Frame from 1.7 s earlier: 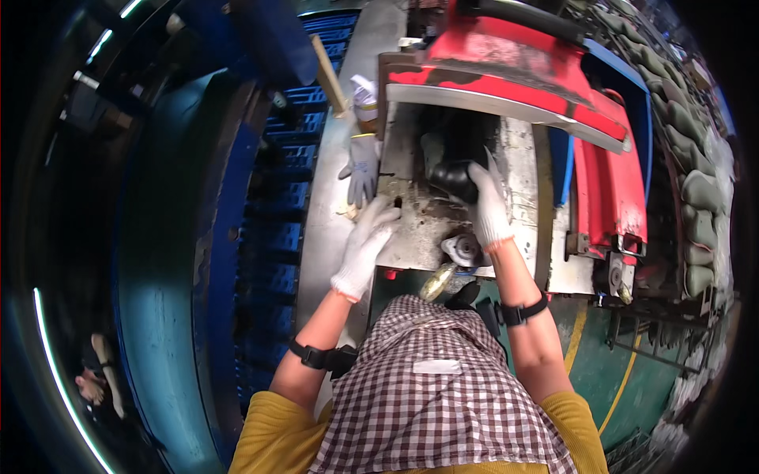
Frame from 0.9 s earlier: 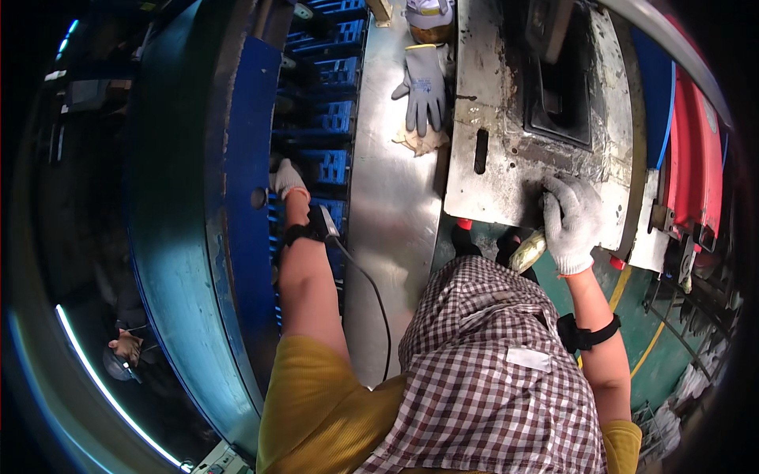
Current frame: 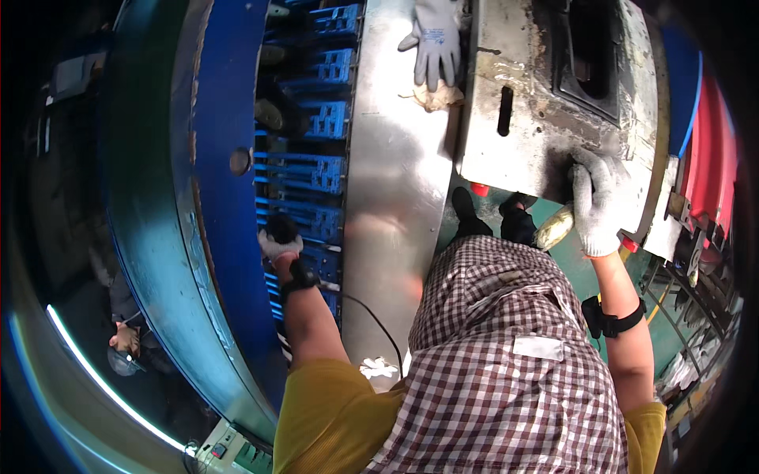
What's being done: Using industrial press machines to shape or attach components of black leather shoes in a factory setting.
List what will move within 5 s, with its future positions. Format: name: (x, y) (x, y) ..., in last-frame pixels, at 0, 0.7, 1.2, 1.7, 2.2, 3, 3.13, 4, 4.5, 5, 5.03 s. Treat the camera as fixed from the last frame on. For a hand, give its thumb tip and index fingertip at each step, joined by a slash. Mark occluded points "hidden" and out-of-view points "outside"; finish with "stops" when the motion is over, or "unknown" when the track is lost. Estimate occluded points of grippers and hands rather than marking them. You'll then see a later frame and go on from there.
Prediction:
black leather shoe: (281, 229) (519, 69) (577, 41) (585, 47) hidden hidden hidden hidden hidden hidden hidden
red press lid with black handle: hidden hidden hidden hidden (654, 35) (626, 37) (628, 36) (656, 48) stops
red press lid with black handle: (709, 160) (709, 160) (709, 160) (709, 160) (709, 160) (709, 160) (709, 160) (709, 160) (704, 133) hidden hidden
metal latch lever with brass handle: (562, 222) (562, 222) (562, 222) (562, 222) (562, 222) (597, 199) (593, 197) (684, 262) (697, 265) stops
metal latch lever with brass handle: (695, 266) (695, 266) (695, 266) (695, 266) (695, 266) (695, 266) (695, 266) (672, 253) (687, 257) stops
left hand: (262, 227)/(271, 222) (447, 136)/(461, 108) unknown
right hand: (581, 167)/(580, 155) (539, 145)/(555, 86) (585, 43)/(598, 23) (601, 65)/(611, 46) (556, 239)/(547, 223) (611, 215)/(594, 206) (647, 224)/(644, 209) (681, 259)/(666, 264) (681, 268)/(684, 259) (695, 157)/(709, 155) (698, 158)/(710, 156)

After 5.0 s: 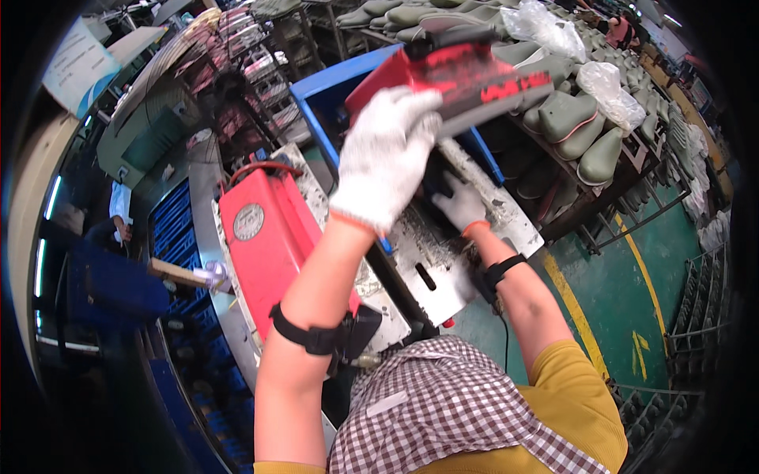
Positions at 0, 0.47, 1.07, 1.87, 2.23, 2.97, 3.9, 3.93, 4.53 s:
black leather shoe: (436, 190) (423, 233) (275, 384) (239, 400) (225, 388) stops
red press lid with black handle: (451, 85) (424, 66) (424, 66) hidden hidden hidden hidden hidden hidden
metal latch lever with brass handle: (413, 320) (340, 359) stops
left hand: (427, 126)/(429, 100) (328, 259)/(324, 234) (305, 390)/(310, 364) (233, 400)/(236, 399) (251, 385)/(246, 397) (316, 394)/(284, 397) (308, 407)/(282, 410) (302, 411)/(280, 417) (261, 466)/(272, 461)
right hand: (435, 197)/(447, 172) (460, 239)/(438, 239) (337, 372)/(316, 347) (362, 335)/(343, 325) (361, 338)/(344, 327) (358, 337)/(341, 327) (376, 322)/(372, 306) (382, 320)/(382, 306) (409, 302)/(408, 295)

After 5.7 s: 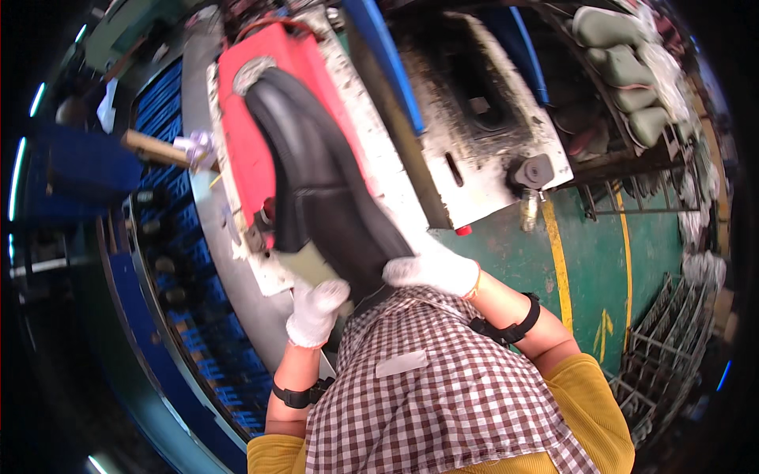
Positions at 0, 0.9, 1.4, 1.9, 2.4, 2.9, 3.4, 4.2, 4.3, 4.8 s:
black leather shoe: (326, 190) (471, 79) (485, 111) hidden hidden hidden hidden hidden hidden hidden
red press lid with black handle: hidden outside (541, 15) (462, 58) (464, 55) (462, 67) stops
metal latch lever with brass handle: (530, 196) (530, 196) (530, 196) (530, 196) (530, 196) (530, 196) (317, 281) stops
metal latch lever with brass handle: (530, 196) (530, 196) (530, 196) (522, 211) (538, 193) (550, 193) stops
right hand: (381, 274)/(374, 187) (469, 112)/(476, 75) (540, 150)/(561, 139) (534, 222)/(507, 225) (577, 201)/(568, 199) (451, 217)/(452, 221) (330, 285)/(341, 265) stops

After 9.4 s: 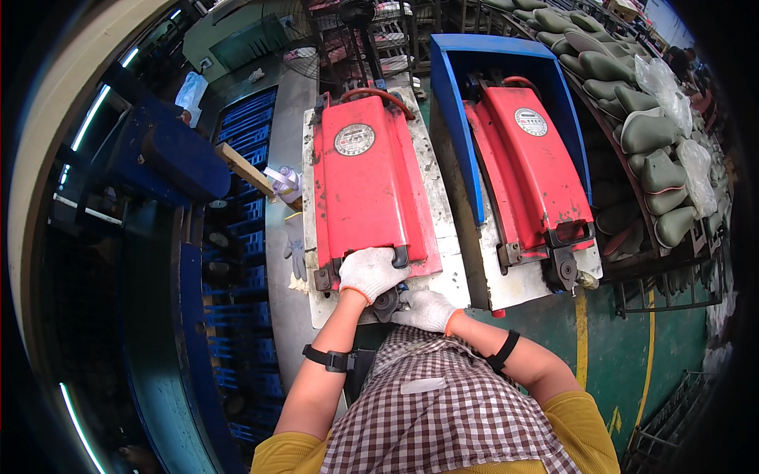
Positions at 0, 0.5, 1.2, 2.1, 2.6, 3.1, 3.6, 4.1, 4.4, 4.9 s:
black leather shoe: hidden hidden hidden hidden (355, 206) (262, 307) (252, 335) (233, 318) stops
red press lid with black handle: (366, 188) (366, 188) (369, 191) (350, 141) (326, 140) stops
metal latch lever with brass handle: (397, 307) (397, 308) (376, 319) stops
left hand: (411, 271)/(388, 266) (409, 268)/(388, 265) (410, 270)/(390, 268) (330, 187)/(296, 141) (327, 292)/(306, 270) (280, 302)/(315, 275) (261, 319)/(256, 319) (238, 336)/(228, 345) (239, 377)/(248, 378) (262, 387)/(268, 378)
right hand: (393, 318)/(401, 306) (390, 318)/(400, 307) (361, 345)/(378, 354) (352, 234)/(361, 198) (354, 227)/(364, 185) (328, 295)/(319, 263) (384, 290)/(377, 279) (385, 292)/(377, 283) (387, 289)/(379, 282) (381, 294)/(375, 284)

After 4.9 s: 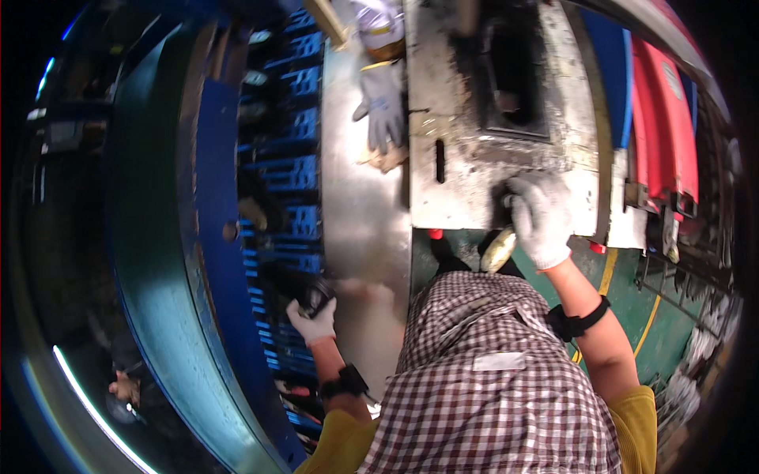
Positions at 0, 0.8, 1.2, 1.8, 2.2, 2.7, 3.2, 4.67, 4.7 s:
black leather shoe: (299, 287) (581, 60) (558, 73) (606, 137) hidden hidden hidden hidden hidden
red press lid with black handle: (658, 24) (658, 24) hidden (588, 18) (524, 45) (506, 50) (507, 55) (454, 37) (454, 37)
metal latch lever with brass handle: (506, 237) (506, 237) (506, 237) (506, 237) (506, 237) (518, 235) (559, 233) stops
left hand: (292, 300)/(299, 286) (442, 131)/(331, 36) unknown
right hand: (520, 198)/(517, 183) (501, 78)/(528, 42) (477, 93)/(507, 58) (557, 217)/(548, 217) (498, 250)/(475, 234) (494, 233)/(464, 236) (578, 247)/(545, 232) (527, 313)/(522, 313) (524, 317)/(520, 316)

